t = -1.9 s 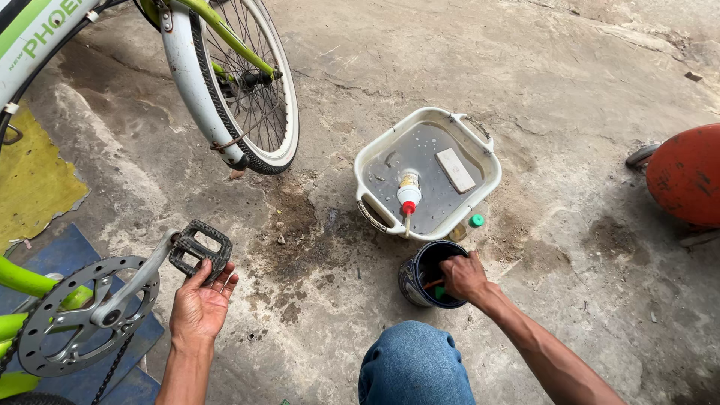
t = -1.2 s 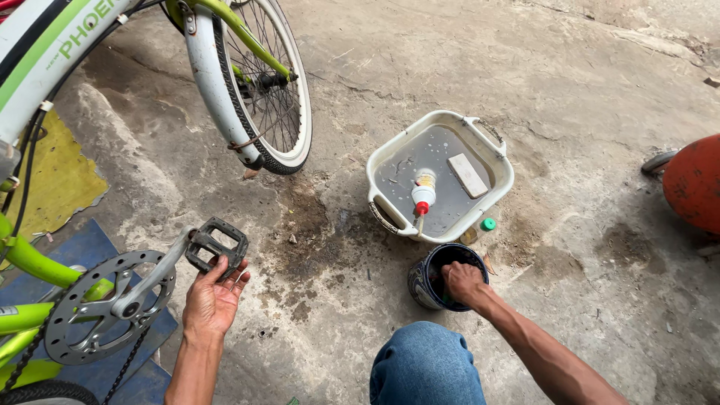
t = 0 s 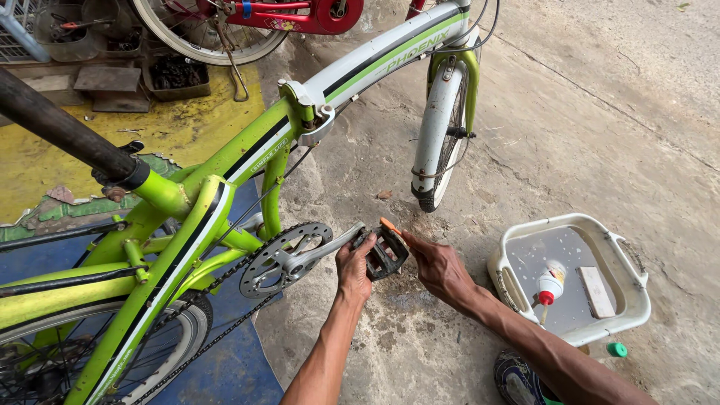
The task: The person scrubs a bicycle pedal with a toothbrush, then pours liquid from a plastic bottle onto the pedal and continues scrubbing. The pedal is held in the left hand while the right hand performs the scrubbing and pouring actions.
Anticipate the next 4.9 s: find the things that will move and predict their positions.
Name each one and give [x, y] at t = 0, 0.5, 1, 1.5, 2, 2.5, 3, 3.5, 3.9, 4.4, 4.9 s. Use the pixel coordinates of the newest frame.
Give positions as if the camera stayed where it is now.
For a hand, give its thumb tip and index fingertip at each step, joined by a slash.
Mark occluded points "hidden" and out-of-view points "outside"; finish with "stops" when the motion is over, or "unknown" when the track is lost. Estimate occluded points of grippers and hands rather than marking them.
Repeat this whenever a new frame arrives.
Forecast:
orange toothbrush: [397, 232] [399, 228] [385, 247] [390, 253] [416, 263] [396, 273] [375, 243] [383, 247] [396, 237] [384, 240] [391, 264]
left hand: [373, 236]/[368, 231] [373, 236]/[370, 231] [355, 231]/[370, 238] [349, 231]/[367, 229] [351, 231]/[361, 228] [346, 233]/[370, 226] [340, 237]/[374, 226] [347, 237]/[373, 227] [347, 235]/[367, 230] [347, 234]/[372, 227] [354, 235]/[374, 226]
right hand: [420, 249]/[408, 234] [414, 246]/[402, 234] [409, 259]/[392, 244] [416, 272]/[398, 254] [436, 290]/[423, 270] [424, 289]/[408, 271] [403, 260]/[385, 241] [409, 262]/[392, 245] [415, 255]/[400, 240] [408, 262]/[393, 244] [418, 287]/[401, 264]

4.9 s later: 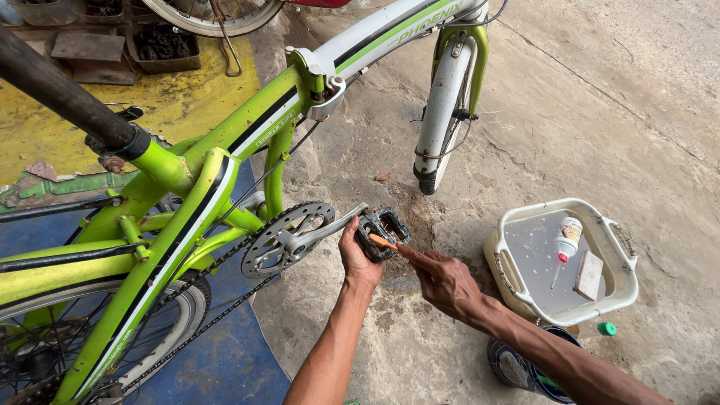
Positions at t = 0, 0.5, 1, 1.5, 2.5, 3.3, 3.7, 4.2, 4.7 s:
orange toothbrush: [390, 245] [408, 250] [398, 254] [390, 262] [383, 223] [383, 251] [397, 253] [382, 232] [388, 242]
right hand: [417, 269]/[400, 246] [437, 271]/[422, 250] [427, 272]/[412, 251] [420, 274]/[405, 254] [406, 239]/[388, 225] [417, 269]/[395, 251] [427, 269]/[408, 247] [412, 253]/[389, 230] [413, 261]/[393, 239]

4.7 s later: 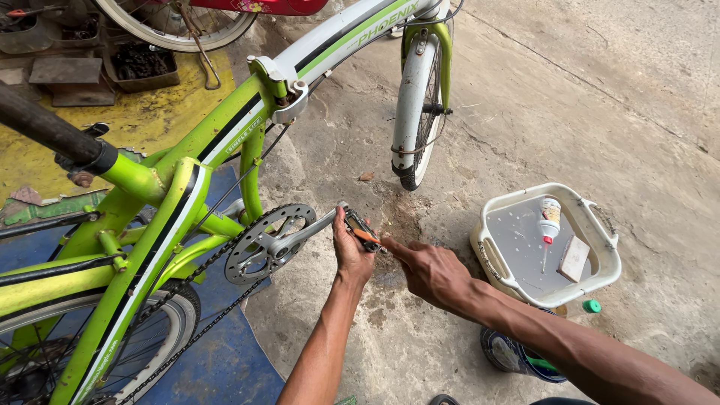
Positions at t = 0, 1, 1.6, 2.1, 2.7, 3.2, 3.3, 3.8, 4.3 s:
orange toothbrush: [374, 240] hidden [454, 311] [470, 310] [376, 228] [386, 246] [386, 245] [392, 249] [375, 235]
black bicycle pedal: [361, 230] [339, 231] [342, 230] [351, 231] [363, 231] stops
dark blue can: [523, 349] [528, 342] [465, 316] stops
left hand: [335, 213]/[346, 210] [316, 209]/[323, 209] [320, 210]/[328, 210] [329, 209]/[343, 215] [339, 209]/[349, 206] stops
right hand: [400, 256]/[379, 237] [516, 316]/[519, 325] [459, 305]/[458, 313] [475, 305]/[481, 304] [398, 243]/[384, 231] [410, 267]/[395, 250] [410, 264]/[394, 244] [417, 269]/[401, 251] [400, 256]/[385, 237]

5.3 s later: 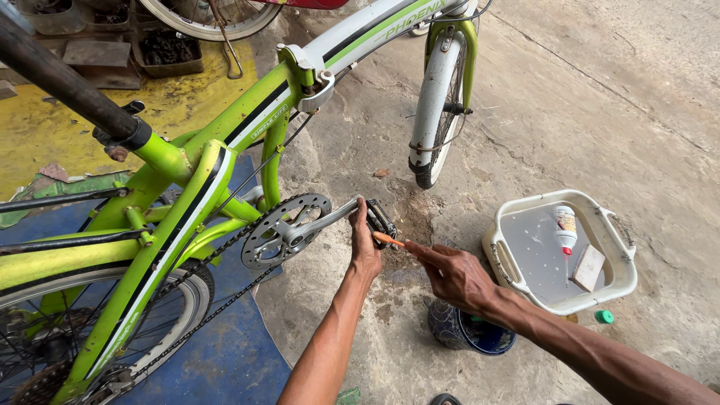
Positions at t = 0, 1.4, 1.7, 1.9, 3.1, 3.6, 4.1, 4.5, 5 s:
orange toothbrush: [394, 242] [401, 238] [399, 232] [388, 213] [477, 272] [387, 210] [379, 212] [377, 217] [376, 224]
left hand: [356, 199]/[364, 200] [371, 207]/[372, 209] [363, 206]/[371, 212] [360, 206]/[371, 215] [350, 207]/[359, 205] [354, 201]/[366, 202] [347, 201]/[362, 201] [344, 210]/[363, 201] [346, 210]/[361, 205]
right hand: [423, 257]/[407, 238] [424, 257]/[411, 235] [426, 251]/[410, 232] [411, 233]/[394, 217] [501, 282]/[492, 277] [408, 228]/[395, 214] [404, 227]/[390, 213] [397, 235]/[384, 221] [401, 240]/[386, 224]

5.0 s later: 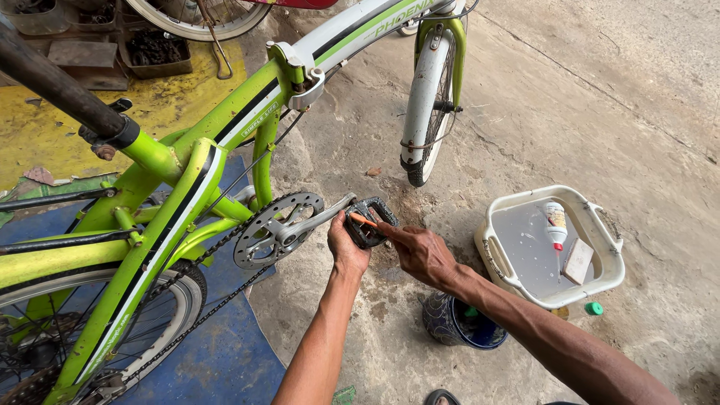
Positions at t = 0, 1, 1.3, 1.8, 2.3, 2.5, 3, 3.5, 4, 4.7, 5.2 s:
orange toothbrush: [369, 223] [382, 248] [386, 249] [399, 224] [380, 218] [396, 238] [394, 245] [379, 236] [404, 212] [379, 252] [391, 233]
right hand: [395, 237]/[379, 222] [411, 259]/[394, 243] [418, 259]/[403, 242] [415, 250]/[399, 231] [405, 236]/[387, 219] [418, 254]/[400, 235] [419, 264]/[403, 244] [402, 251]/[385, 231] [421, 223]/[408, 209] [411, 272]/[393, 252] [413, 257]/[398, 236]

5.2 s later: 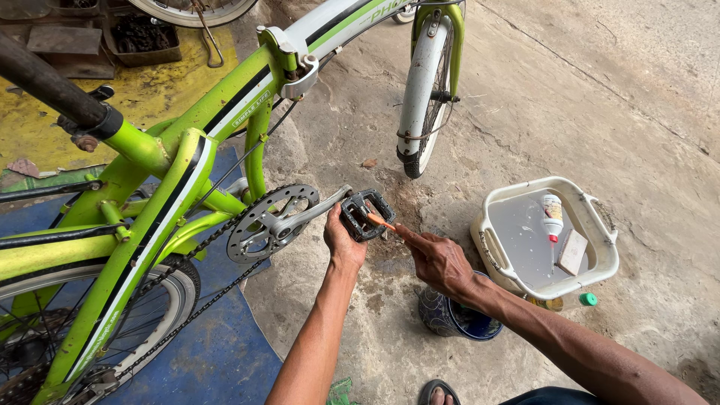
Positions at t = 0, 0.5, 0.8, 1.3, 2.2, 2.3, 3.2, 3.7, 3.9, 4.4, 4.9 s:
orange toothbrush: [387, 225] [369, 216] [355, 207] [360, 222] [382, 240] [375, 235] [386, 222] [395, 231] [373, 202] [381, 214] [403, 224]
right hand: [409, 249]/[395, 228] [393, 225]/[375, 211] [381, 221]/[363, 208] [389, 238]/[369, 220] [407, 259]/[389, 236] [401, 252]/[383, 232] [410, 242]/[394, 222] [419, 249]/[404, 228] [396, 218]/[380, 201] [403, 231]/[388, 213] [427, 245]/[414, 224]

